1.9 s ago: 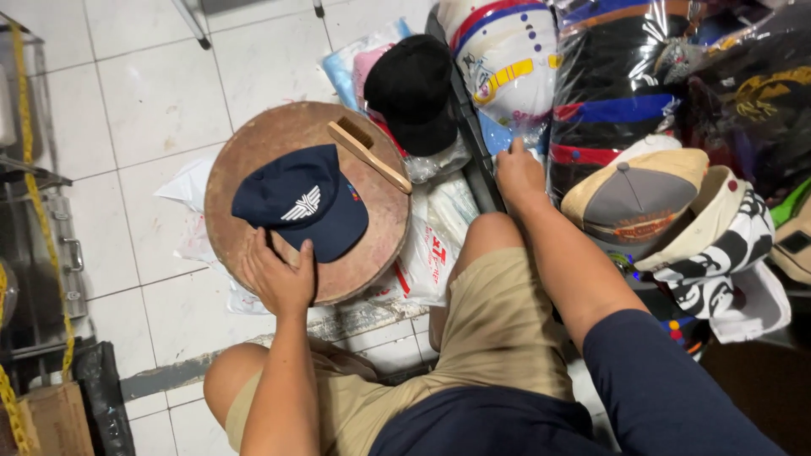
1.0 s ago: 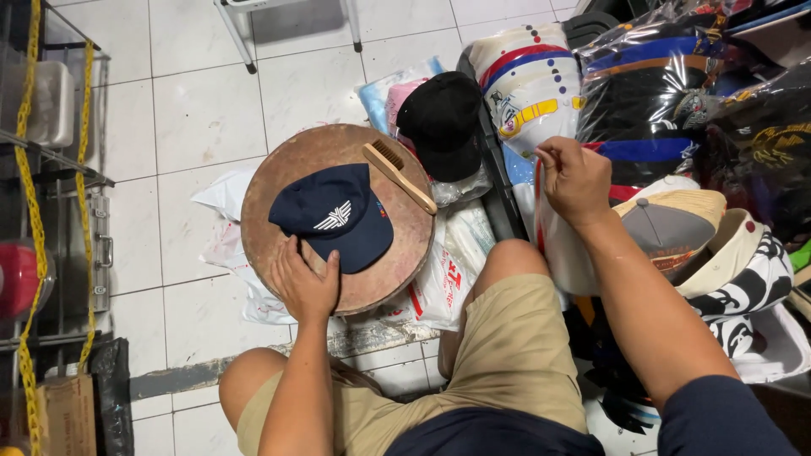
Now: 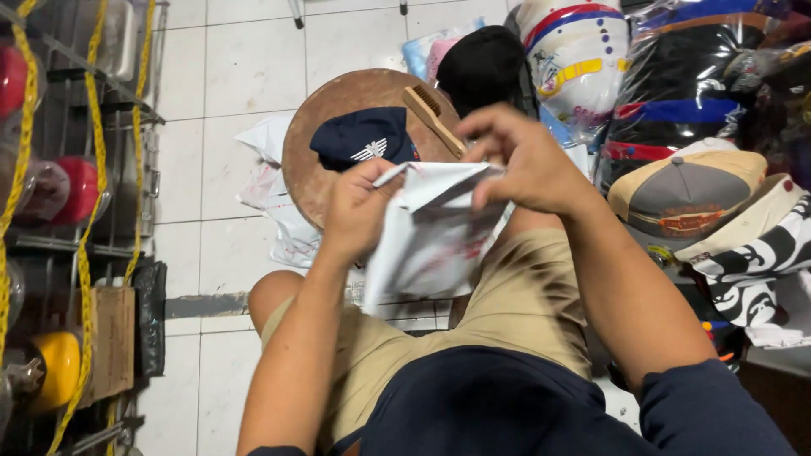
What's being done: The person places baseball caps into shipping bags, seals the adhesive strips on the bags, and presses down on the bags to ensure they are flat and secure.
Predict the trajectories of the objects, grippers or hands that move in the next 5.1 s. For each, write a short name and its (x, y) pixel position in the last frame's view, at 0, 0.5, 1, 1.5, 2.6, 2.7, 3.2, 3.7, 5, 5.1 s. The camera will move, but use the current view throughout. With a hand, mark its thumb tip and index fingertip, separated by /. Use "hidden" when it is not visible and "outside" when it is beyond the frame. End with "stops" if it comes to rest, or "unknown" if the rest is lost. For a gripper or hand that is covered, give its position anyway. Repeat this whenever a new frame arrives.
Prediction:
navy baseball cap with white wing logo: (364, 142) (364, 142) (364, 142) (364, 142) (481, 142) (481, 166) (457, 204) (446, 239) (413, 213) (416, 198)
white J&T Express shipping bag: (428, 231) (332, 169) (284, 149) (319, 180) (327, 185) (322, 181) (315, 179) (344, 156) (354, 141) (355, 138)
left hand: (399, 181)/(403, 183) (191, 68)/(218, 87) (150, 148)/(144, 140) (352, 213)/(339, 187) (355, 213)/(347, 206) (350, 214)/(344, 206) (328, 203)/(332, 200) (409, 201)/(407, 199) (357, 231)/(349, 224) (355, 228)/(351, 226)
right hand: (478, 198)/(466, 142) (477, 201)/(470, 182) (427, 236)/(426, 234) (362, 253)/(352, 254) (536, 167)/(505, 155) (533, 181)/(503, 172) (513, 192)/(479, 187) (507, 212)/(493, 194) (444, 199)/(451, 189) (451, 185)/(458, 178)

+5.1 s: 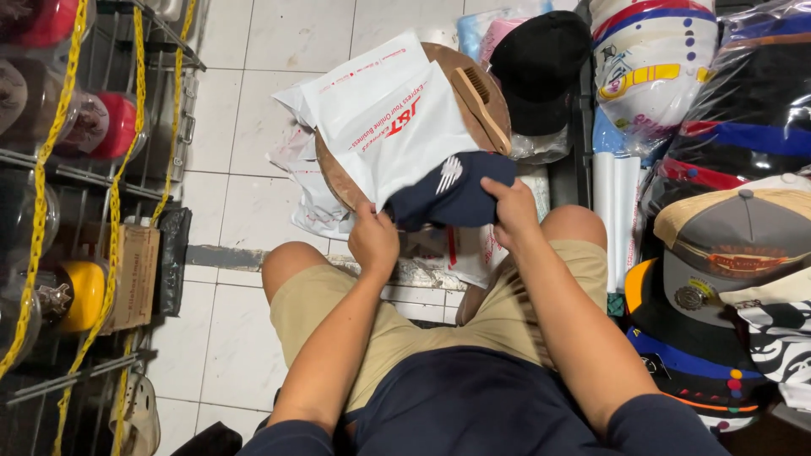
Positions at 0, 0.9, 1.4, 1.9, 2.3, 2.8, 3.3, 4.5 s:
navy baseball cap with white wing logo: (450, 190) (438, 177) (439, 177) (442, 175) hidden hidden hidden hidden
white J&T Express shipping bag: (392, 120) (374, 119) (365, 126) (371, 146) (405, 119) (414, 137) (394, 137) (393, 139)
left hand: (380, 214)/(377, 211) (395, 209)/(387, 206) (398, 170)/(389, 160) (426, 138)/(422, 128) (463, 174)/(452, 156) (405, 232)/(395, 224) (373, 229)/(352, 203) (411, 225)/(407, 186)
right hand: (486, 179)/(492, 173) (468, 177)/(459, 172) (456, 186)/(464, 170) (429, 205)/(430, 188) (433, 190)/(431, 174) (415, 193)/(409, 187) (401, 216)/(398, 221) (420, 208)/(422, 174)

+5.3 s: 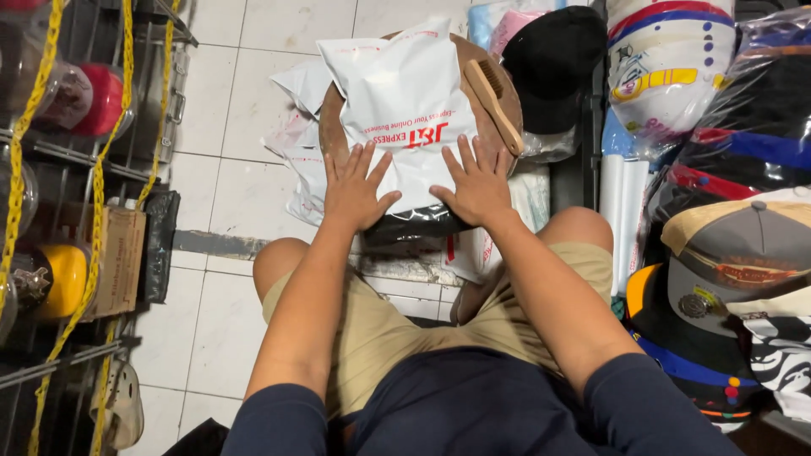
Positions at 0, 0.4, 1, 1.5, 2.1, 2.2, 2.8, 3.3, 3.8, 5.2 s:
white J&T Express shipping bag: (403, 124) (399, 121) (407, 114) (405, 120) (423, 116) (437, 110) (443, 140) (405, 137) stops
thin clear adhesive liner strip: hidden hidden hidden (361, 217) (521, 192) (575, 173) (492, 247) (579, 216) (719, 126) hidden
left hand: (400, 190)/(387, 154) (386, 182)/(371, 150) (354, 204)/(331, 191) (355, 212)/(332, 195) (352, 213)/(329, 187) (351, 214)/(330, 185) (451, 185)/(424, 148) (398, 190)/(374, 137) (390, 198)/(365, 143) (358, 223)/(344, 207)
right hand: (431, 185)/(448, 149) (422, 190)/(431, 152) (375, 218)/(373, 212) (364, 229)/(365, 220) (544, 204)/(542, 194) (604, 191)/(601, 179) (488, 259)/(487, 248) (650, 226)/(642, 221) (722, 147)/(714, 136) (493, 191)/(482, 184)

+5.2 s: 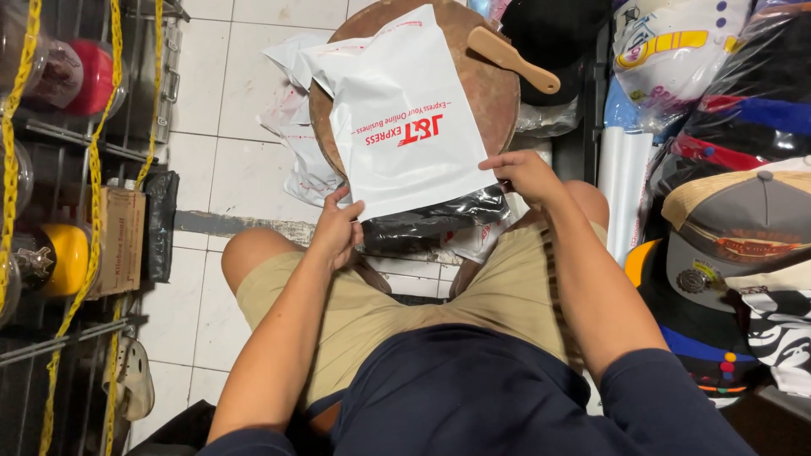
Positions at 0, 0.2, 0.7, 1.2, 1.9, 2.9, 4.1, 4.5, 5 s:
left hand: (358, 206)/(343, 190) (351, 220)/(341, 181) (364, 210)/(360, 213) (349, 226)/(350, 220) (351, 199)/(348, 204) (404, 217)/(402, 174) (400, 212)/(394, 175) (385, 184)/(364, 157) (329, 215)/(265, 135)
right hand: (497, 172)/(486, 165) (499, 186)/(486, 162) (495, 179)/(484, 175) (493, 179)/(481, 174) (477, 164)/(488, 175) (416, 209)/(430, 152) (454, 214)/(444, 181) (460, 158)/(452, 147) (497, 92)/(469, 91)

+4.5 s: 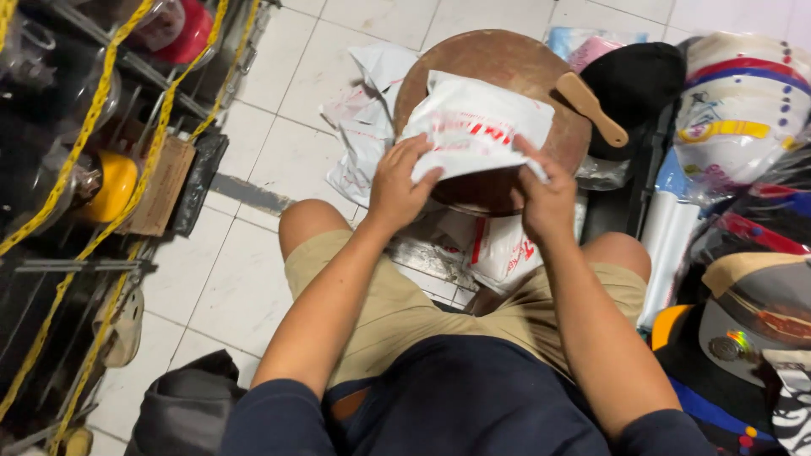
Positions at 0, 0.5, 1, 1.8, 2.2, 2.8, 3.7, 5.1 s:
white J&T Express shipping bag: (475, 127) (486, 137) (287, 100) (394, 62) (392, 53) stops
white J&T Express shipping bag: hidden hidden hidden hidden hidden hidden (715, 216) (756, 207)
left hand: (445, 178)/(432, 149) (406, 187)/(369, 101) (283, 127)/(272, 129) (400, 75)/(394, 105) (381, 100)/(387, 126) (499, 175)/(482, 128) (497, 166)/(476, 123) (495, 168)/(475, 126)
right hand: (522, 171)/(517, 160) (598, 111)/(568, 105) (533, 167)/(527, 153) (536, 216)/(532, 208) (536, 221)/(532, 214) (518, 228)/(518, 218) (655, 229)/(664, 215) (803, 217)/(800, 210)

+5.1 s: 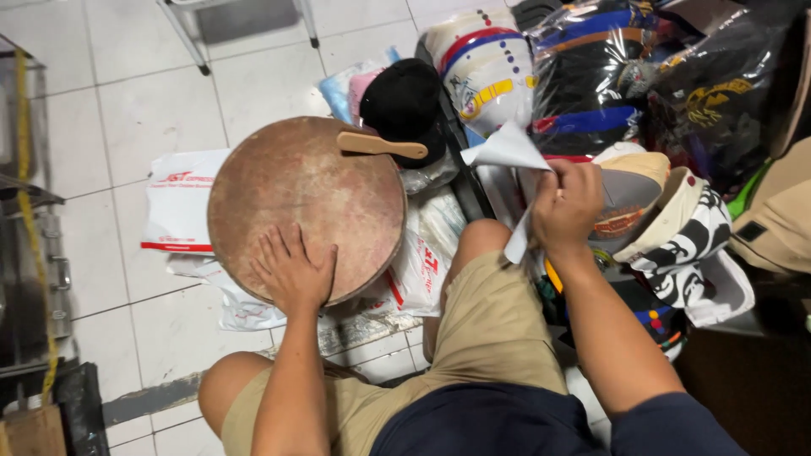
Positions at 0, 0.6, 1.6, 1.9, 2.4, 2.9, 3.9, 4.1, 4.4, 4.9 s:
white J&T Express shipping bag: (517, 177) (344, 244) (291, 232) (255, 213) (276, 218) (278, 216) (289, 201) (291, 201) (286, 193) (280, 189)
left hand: (336, 250)/(295, 227) (293, 260)/(305, 233) (200, 223)/(152, 210) (210, 282)/(182, 306) (268, 279)/(231, 263) (316, 267)/(306, 245) (326, 252)/(326, 250) (325, 245)/(323, 246) (312, 233)/(319, 219) (322, 262)/(313, 220)
right hand: (545, 170)/(540, 166) (388, 212)/(358, 215) (359, 222)/(357, 198) (316, 173)/(310, 150) (339, 256)/(333, 224) (340, 276)/(351, 226) (340, 253)/(359, 249) (341, 256)/(365, 248) (340, 251)/(354, 247) (349, 271)/(344, 244)

